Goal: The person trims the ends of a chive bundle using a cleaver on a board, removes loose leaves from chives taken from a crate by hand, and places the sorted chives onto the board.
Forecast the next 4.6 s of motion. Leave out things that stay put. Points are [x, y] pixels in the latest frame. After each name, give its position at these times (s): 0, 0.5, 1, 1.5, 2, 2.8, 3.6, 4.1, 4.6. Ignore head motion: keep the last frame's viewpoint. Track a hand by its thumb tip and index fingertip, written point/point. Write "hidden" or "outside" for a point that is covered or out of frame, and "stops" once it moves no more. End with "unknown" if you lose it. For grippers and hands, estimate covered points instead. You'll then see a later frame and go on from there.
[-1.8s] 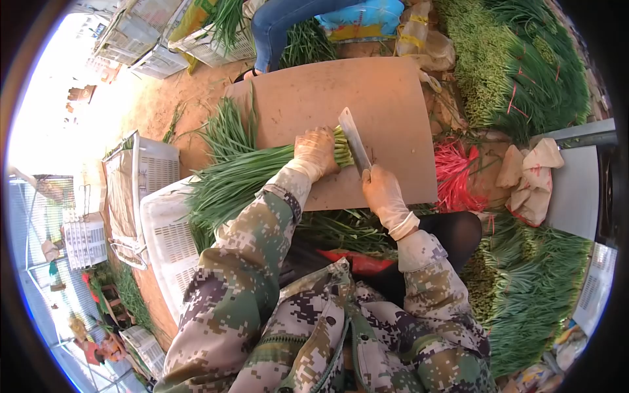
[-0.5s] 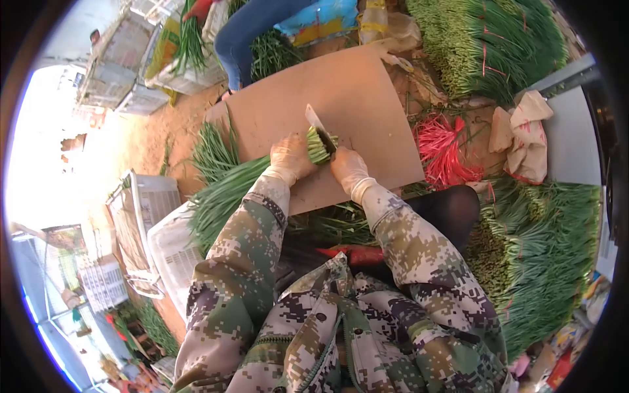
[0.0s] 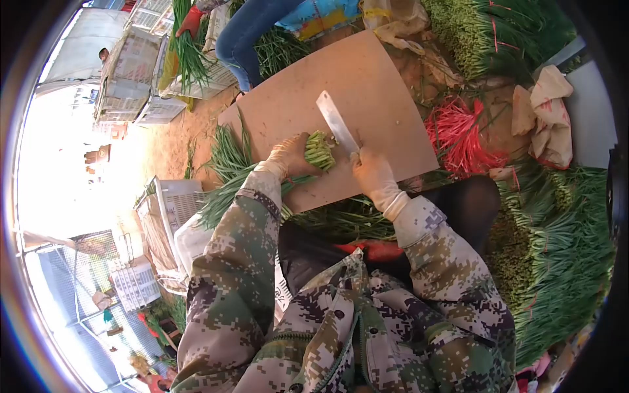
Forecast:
metal cleaver: [338, 125] [329, 136] [323, 131] [329, 138] [345, 160] [329, 135] [357, 149] hidden hidden
thick chive bundle tied with red string: [258, 177] [260, 170] [257, 172] [262, 175] [265, 184] [176, 269] [177, 278] [176, 278] [184, 261]
left hand: [319, 174]/[308, 139] [317, 164]/[308, 138] [312, 160]/[306, 136] [316, 163]/[306, 139] [305, 172]/[291, 136] [182, 282]/[149, 219] [146, 300]/[121, 276] [136, 312]/[119, 299] [140, 289]/[131, 274]
right hand: [352, 153]/[360, 157] [341, 163]/[350, 166] [335, 161]/[341, 160] [344, 167]/[345, 168] [360, 187]/[365, 189] [349, 142]/[343, 134] [396, 173]/[383, 157] [346, 200]/[335, 190] [375, 196]/[377, 190]

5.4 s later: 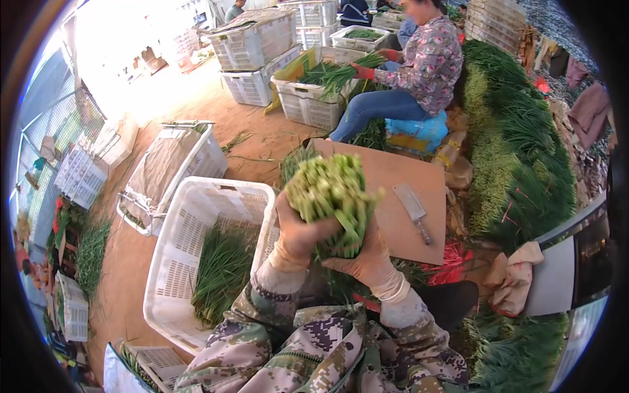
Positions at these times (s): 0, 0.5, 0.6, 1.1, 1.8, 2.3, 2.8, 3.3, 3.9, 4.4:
thick chive bundle tied with red string: [332, 211] [407, 219] [418, 224] [429, 216] [431, 205] [399, 264] [501, 176] hidden hidden hidden
small bunch of sorted chives: [295, 165] [295, 165] [295, 165] [295, 165] [295, 165] [295, 165] [295, 165] [295, 165] [295, 165] [390, 195]
left hand: [338, 229]/[327, 171] [381, 270]/[375, 203] [373, 285]/[372, 235] [310, 247]/[312, 241] [307, 248]/[310, 246] [309, 234]/[312, 232] [310, 225]/[312, 227] [313, 222]/[310, 226] [318, 218]/[290, 208] [345, 210]/[324, 197]
right hand: [320, 263]/[357, 203] [397, 237]/[406, 215] [435, 214]/[434, 202] [509, 196]/[492, 180] [498, 199]/[488, 185] [452, 247]/[448, 240] [546, 176]/[528, 160] [479, 222]/[469, 222] [455, 295]/[450, 295] [444, 294]/[442, 296]

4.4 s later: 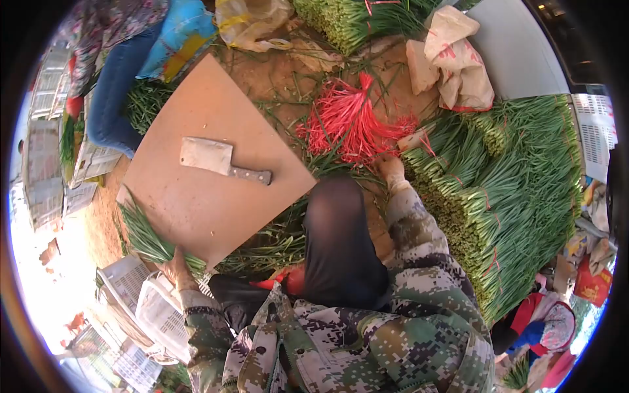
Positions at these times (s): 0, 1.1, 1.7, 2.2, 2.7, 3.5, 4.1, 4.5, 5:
metal cleaver: [214, 158] [214, 158] [214, 158] [214, 158] [214, 158] [214, 158] [198, 158] [231, 140] [229, 142]
small bunch of sorted chives: [155, 241] [150, 239] [150, 238] [149, 236] [152, 237] [135, 316] [137, 296] [128, 269] [132, 277]
red tying string: hidden hidden hidden [365, 105] [364, 156] [135, 232] [138, 247] stops
left hand: [178, 242]/[161, 248] [179, 262]/[160, 254] [177, 256]/[156, 250] [177, 255]/[155, 251] [179, 263]/[156, 264] [166, 331]/[157, 324] [168, 314]/[156, 307] [162, 298]/[146, 288] [152, 306]/[146, 285]
right hand: [375, 160]/[376, 160] [381, 108]/[377, 110] [375, 102]/[366, 104] [370, 103]/[361, 107] [383, 149]/[378, 144] [155, 194]/[153, 193] [185, 200]/[188, 189] [257, 175]/[253, 158] [176, 258]/[184, 255]

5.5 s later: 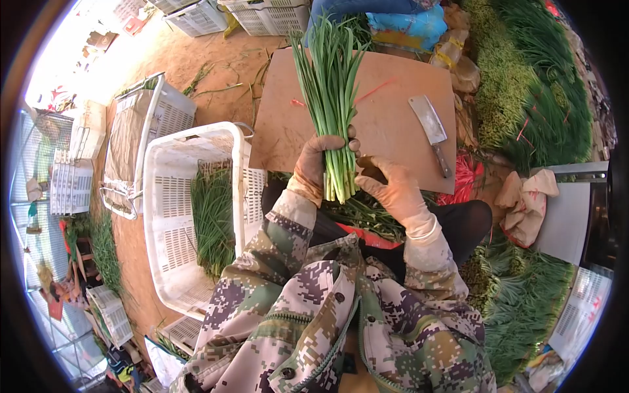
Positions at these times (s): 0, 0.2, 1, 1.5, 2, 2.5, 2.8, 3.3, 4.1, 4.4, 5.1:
small bunch of sorted chives: [331, 113] [327, 115] [329, 75] [348, 79] [360, 87] [352, 96] [357, 96] [362, 93] [357, 97] stops
red tying string: [360, 99] [360, 99] [360, 99] [364, 96] [377, 104] [304, 97] stops
left hand: [340, 141]/[354, 121] [336, 144]/[350, 114] [346, 113]/[333, 99] [351, 123]/[334, 108] [368, 130]/[337, 97] [320, 105]/[316, 101] [341, 115]/[337, 122] [347, 109]/[339, 109] [273, 163]/[274, 160] [236, 219]/[237, 215] [223, 291]/[221, 289]
right hand: [361, 175]/[363, 164] [356, 178]/[359, 171] [385, 190]/[387, 186] [373, 92]/[371, 91] [385, 105]/[381, 102] [358, 134]/[384, 125] [348, 133]/[368, 123] [359, 123]/[374, 114] [374, 164]/[378, 164] [339, 164]/[341, 157] [283, 142]/[284, 136]

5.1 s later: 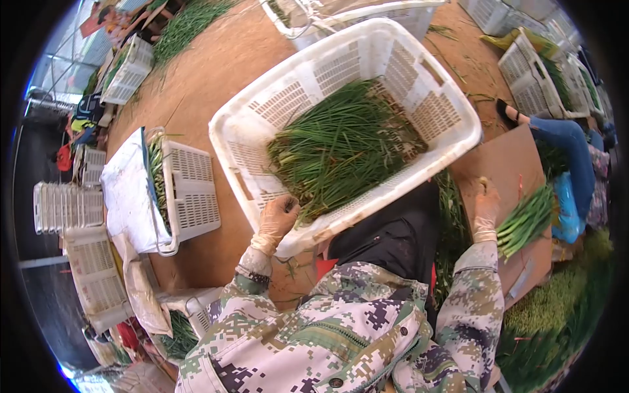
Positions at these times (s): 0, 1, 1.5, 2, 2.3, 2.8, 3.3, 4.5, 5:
handful of chives with loose leaves: hidden hidden hidden hidden hidden [323, 141] [311, 123] [314, 143] [310, 139]
left hand: [300, 205]/[296, 199] [312, 196]/[309, 194] [322, 196]/[312, 194] [307, 151]/[290, 127] [314, 167]/[299, 145] [302, 156]/[298, 139] [288, 152]/[283, 139] [302, 177]/[290, 162] [283, 166]/[280, 159]
right hand: [482, 185]/[484, 182] [384, 159]/[384, 153] [387, 160]/[385, 151] [389, 161]/[386, 152] stops

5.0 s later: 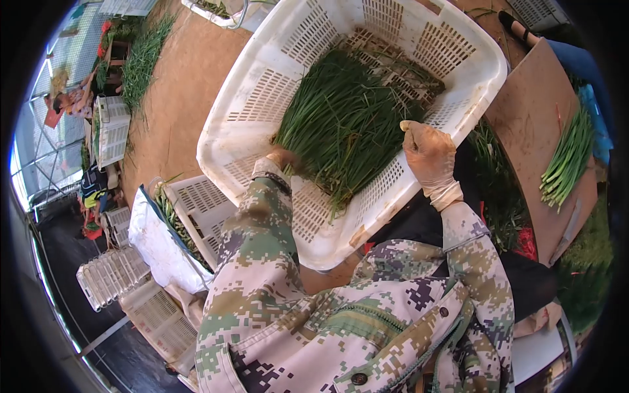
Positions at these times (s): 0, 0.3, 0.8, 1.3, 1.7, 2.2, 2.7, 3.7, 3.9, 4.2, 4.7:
handful of chives with loose leaves: [310, 123] [314, 121] [261, 143] [260, 161] [335, 140] [511, 71] hidden [587, 127] [570, 170] [556, 166] [552, 202]
left hand: [293, 163]/[287, 157] [300, 168]/[299, 161] [301, 224]/[311, 194] [301, 233]/[308, 204] [356, 231]/[362, 200] [440, 186]/[437, 126] unknown
right hand: [409, 132]/[409, 125] [410, 131]/[410, 125] [386, 143]/[388, 134] [384, 163]/[369, 166] [348, 211]/[330, 157] [505, 103]/[497, 66] unknown

